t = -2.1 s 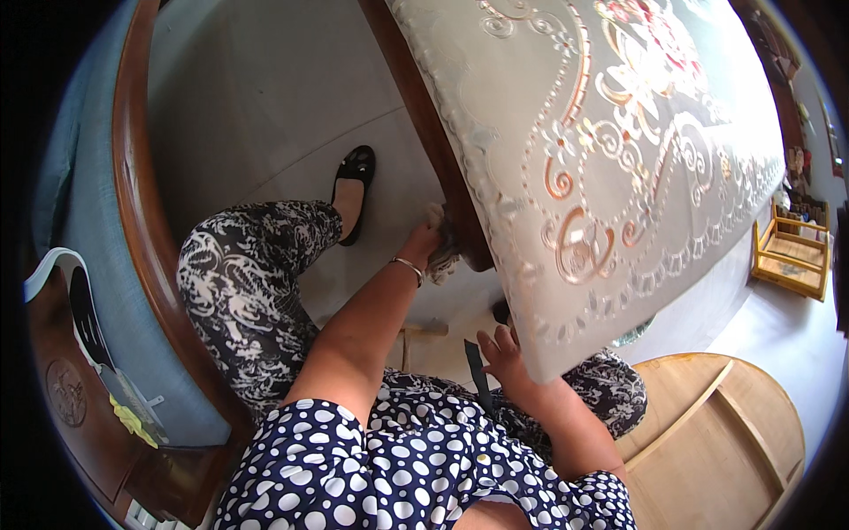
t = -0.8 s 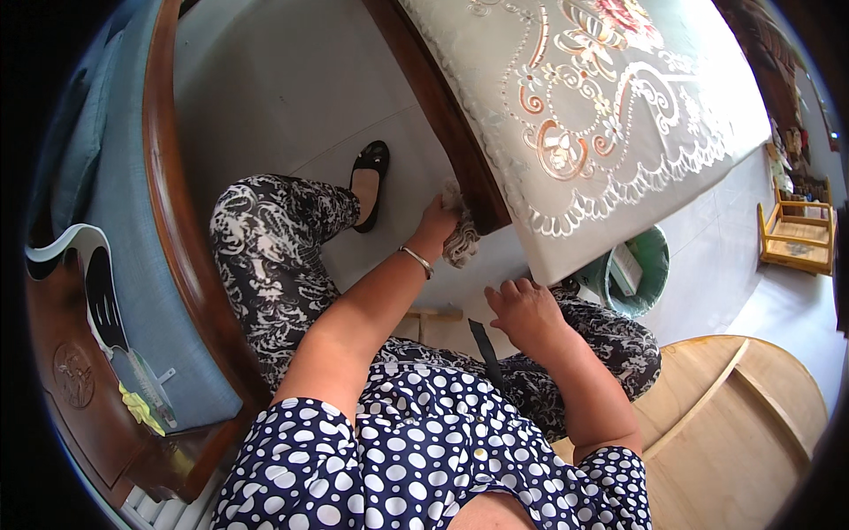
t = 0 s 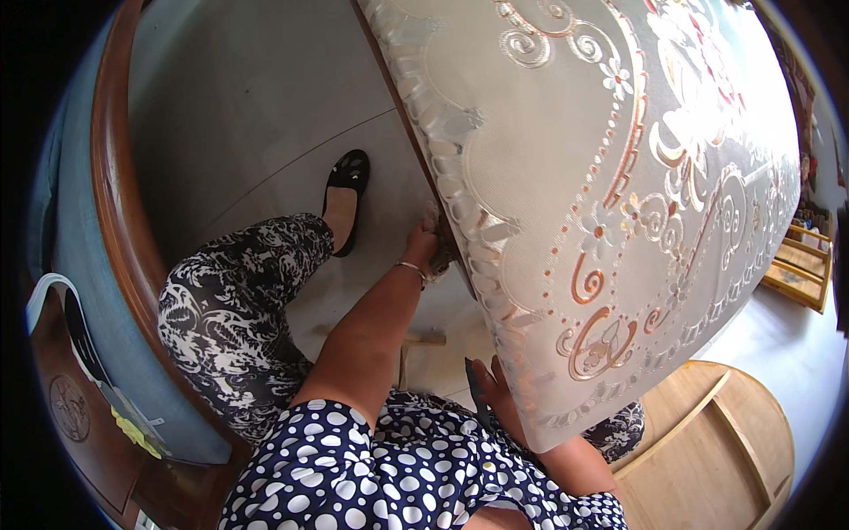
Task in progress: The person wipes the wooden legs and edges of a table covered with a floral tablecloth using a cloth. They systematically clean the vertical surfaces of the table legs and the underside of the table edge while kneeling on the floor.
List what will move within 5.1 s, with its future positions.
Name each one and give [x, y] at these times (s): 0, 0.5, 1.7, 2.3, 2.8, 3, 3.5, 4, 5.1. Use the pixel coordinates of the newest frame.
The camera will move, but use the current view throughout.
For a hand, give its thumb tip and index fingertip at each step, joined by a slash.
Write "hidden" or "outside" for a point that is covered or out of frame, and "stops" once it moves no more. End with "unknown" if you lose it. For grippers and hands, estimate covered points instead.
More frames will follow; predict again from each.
beige cleaning cloth: [440, 246] [442, 265] [435, 201] [448, 200] [483, 299] [495, 335] [556, 347] [643, 330] [605, 196]
left hand: [439, 231]/[441, 221] [452, 241]/[458, 231] [438, 148]/[434, 152] [448, 170]/[434, 148] [499, 281]/[486, 256] [507, 334]/[515, 302] [554, 354]/[587, 316] [597, 373]/[639, 327] [602, 265]/[647, 182]
right hand: [496, 393]/[494, 362] [486, 386]/[482, 352] [483, 371]/[484, 343] [484, 375]/[483, 347] [515, 337]/[531, 324] [542, 317]/[555, 300] [615, 327]/[561, 299] [643, 339]/[660, 293] [602, 198]/[620, 193]

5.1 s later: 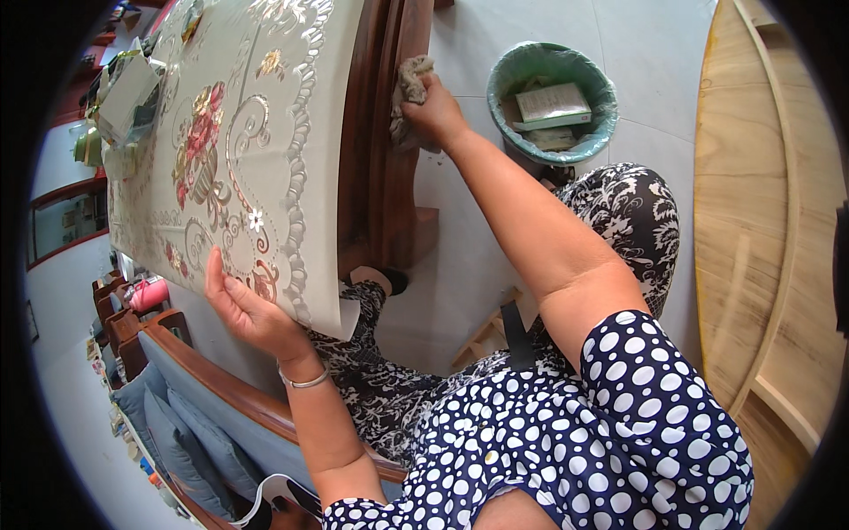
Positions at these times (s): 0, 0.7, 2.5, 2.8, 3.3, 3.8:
beige cleaning cloth: [409, 98] [396, 236] [419, 26] [409, 91] [406, 213] [385, 189]
left hand: [226, 279]/[215, 251] [233, 258]/[224, 234] [229, 254]/[212, 235] [226, 242]/[211, 224] [225, 226]/[210, 211] [223, 223]/[210, 209]
right hand: [403, 106]/[417, 78] [392, 253]/[405, 222] [401, 19]/[417, 14] [398, 87]/[419, 79] [395, 216]/[418, 196] [379, 225]/[390, 185]

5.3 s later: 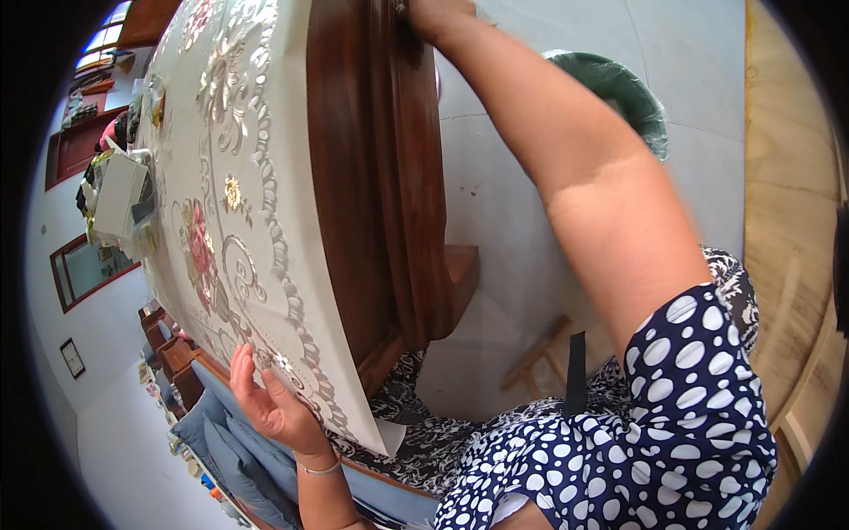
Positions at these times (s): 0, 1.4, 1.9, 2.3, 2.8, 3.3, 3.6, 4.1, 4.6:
beige cleaning cloth: [403, 13] [397, 242] [380, 120] [390, 24] [378, 32] [392, 195] [405, 290] [395, 227] [380, 16]
left hand: [265, 375]/[249, 358] [258, 339]/[240, 328] [261, 350]/[243, 335] [268, 370]/[250, 353] [264, 363]/[245, 347] [260, 346]/[241, 335] [259, 341]/[240, 332] [257, 343]/[239, 333] [263, 358]/[245, 344]
right hand: [401, 1]/[412, 2] [425, 287]/[413, 236] [392, 149]/[394, 117] outside [398, 54]/[393, 36] [427, 223]/[413, 202] [437, 311]/[424, 297] [433, 239]/[416, 223] [375, 25]/outside

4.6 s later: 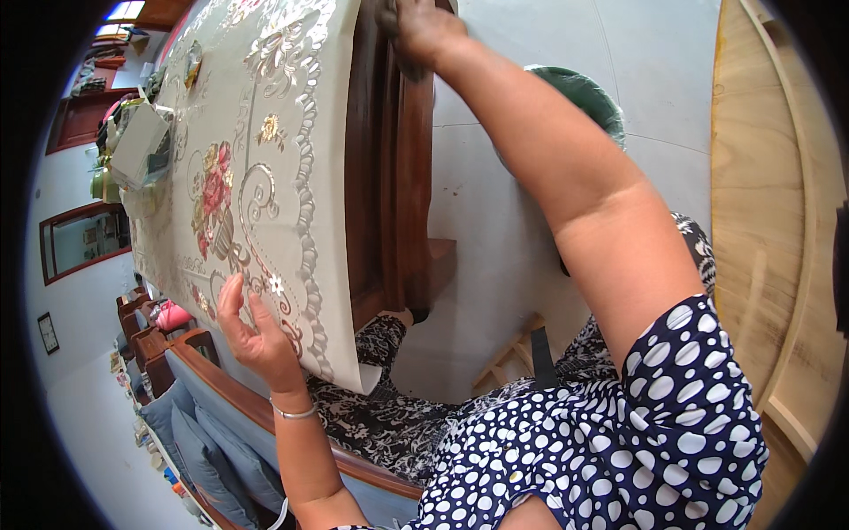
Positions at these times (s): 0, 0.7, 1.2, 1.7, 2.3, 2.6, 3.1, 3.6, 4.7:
beige cleaning cloth: [394, 29] [381, 89] [381, 211] [382, 259] [391, 252] [408, 244] [417, 233] [409, 242] [518, 154]
left hand: [252, 302]/[238, 284] [251, 297]/[236, 280] [254, 284]/[238, 271] [259, 274]/[243, 263] [262, 268]/[244, 257] [263, 261]/[244, 253] [260, 254]/[241, 245] [262, 258]/[247, 249] [425, 357]/[424, 349]
right hand: [390, 36]/[394, 15] [393, 113]/[389, 102] [407, 237]/[394, 221] [410, 279]/[398, 263] [403, 272]/[390, 252] [422, 270]/[399, 244] [420, 258]/[407, 236] [416, 271]/[402, 248] [538, 188]/[524, 157]

